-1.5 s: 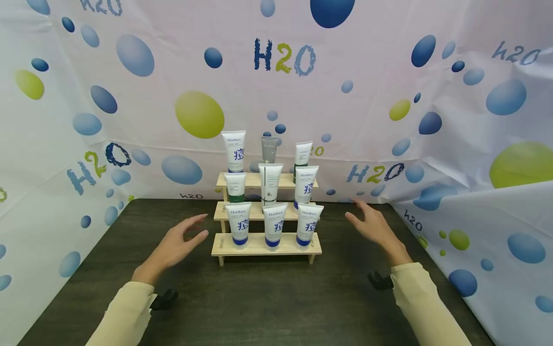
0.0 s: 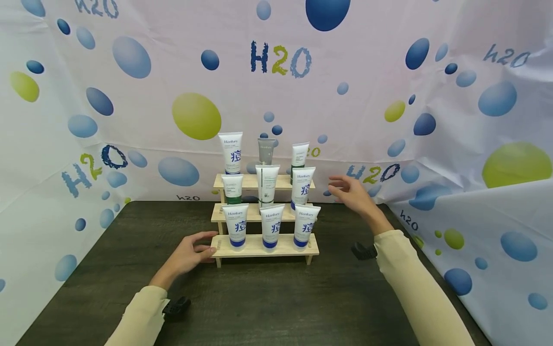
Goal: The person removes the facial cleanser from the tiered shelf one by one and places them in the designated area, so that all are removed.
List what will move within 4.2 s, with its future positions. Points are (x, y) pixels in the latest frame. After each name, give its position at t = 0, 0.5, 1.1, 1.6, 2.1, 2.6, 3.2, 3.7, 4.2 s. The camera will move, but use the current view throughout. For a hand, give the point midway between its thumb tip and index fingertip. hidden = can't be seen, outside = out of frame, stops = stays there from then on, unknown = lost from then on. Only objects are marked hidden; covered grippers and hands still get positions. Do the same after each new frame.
white and green cleanser tube: (298, 163) (298, 163) (298, 163) (298, 162) (301, 164) (308, 162) (323, 163) (331, 172) (335, 183)
right hand: (328, 182) (316, 168) (310, 153) (302, 151) (304, 156) (312, 154) (327, 153) (337, 162) (338, 174)

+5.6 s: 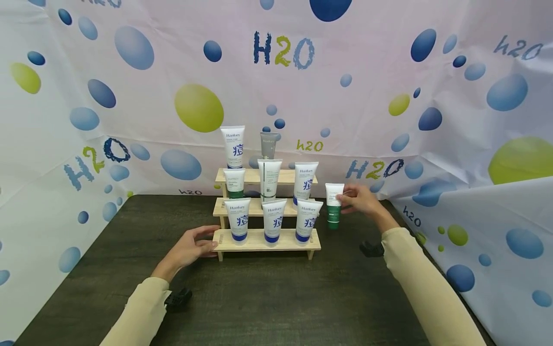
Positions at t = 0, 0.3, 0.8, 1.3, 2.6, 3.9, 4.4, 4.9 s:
white and green cleanser tube: (334, 206) (333, 211) (331, 215) (330, 218) (331, 222) (330, 229) stops
right hand: (337, 197) (336, 202) (334, 206) (332, 209) (334, 214) (333, 219) stops

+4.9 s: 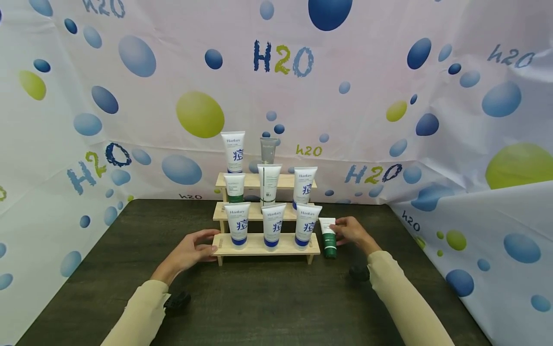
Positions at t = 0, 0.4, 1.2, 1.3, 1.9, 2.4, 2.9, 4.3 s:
right hand: (333, 226) (330, 228) (330, 229) (330, 229) (332, 231) (338, 216) (333, 193) (311, 157)

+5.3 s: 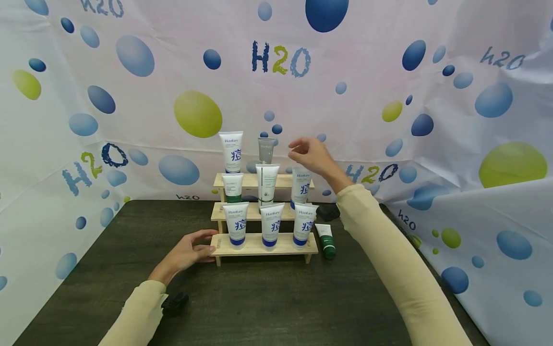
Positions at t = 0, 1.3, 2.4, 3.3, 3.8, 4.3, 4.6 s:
gray cleanser tube with white cap: (266, 157) (267, 157) (275, 153) (293, 140) (300, 138) (314, 145) (326, 151)
right hand: (289, 151) (270, 147) (278, 141) (299, 124) (306, 121) (319, 129) (330, 135)

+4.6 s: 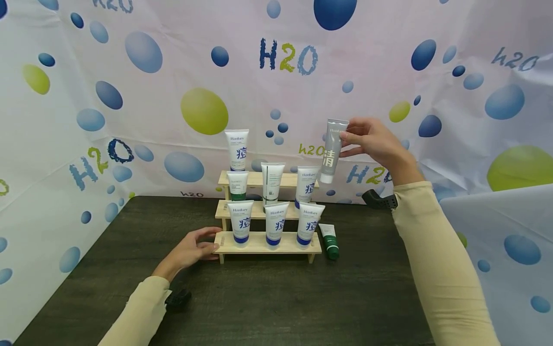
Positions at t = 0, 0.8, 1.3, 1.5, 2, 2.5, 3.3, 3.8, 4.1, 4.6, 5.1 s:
gray cleanser tube with white cap: (332, 151) (350, 175) (350, 189) (350, 196) (352, 206) (352, 215) (351, 226) (351, 231) (352, 233) (350, 235) (349, 239)
right hand: (336, 135) (354, 160) (354, 176) (353, 182) (355, 193) (355, 203) (353, 214) (354, 220) (355, 220) (353, 222) (351, 226)

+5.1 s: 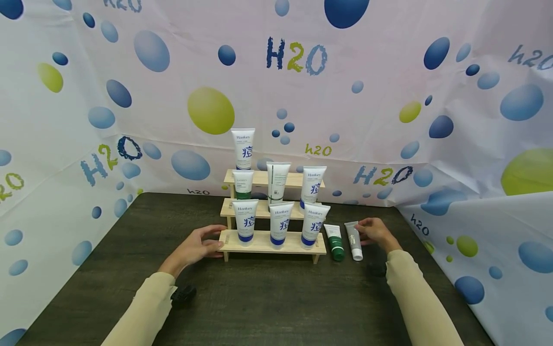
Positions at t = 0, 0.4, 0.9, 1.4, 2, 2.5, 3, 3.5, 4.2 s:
right hand: (357, 227) (357, 228) (357, 230) (354, 231) (357, 228) (356, 202) (340, 169) (311, 145) (275, 140)

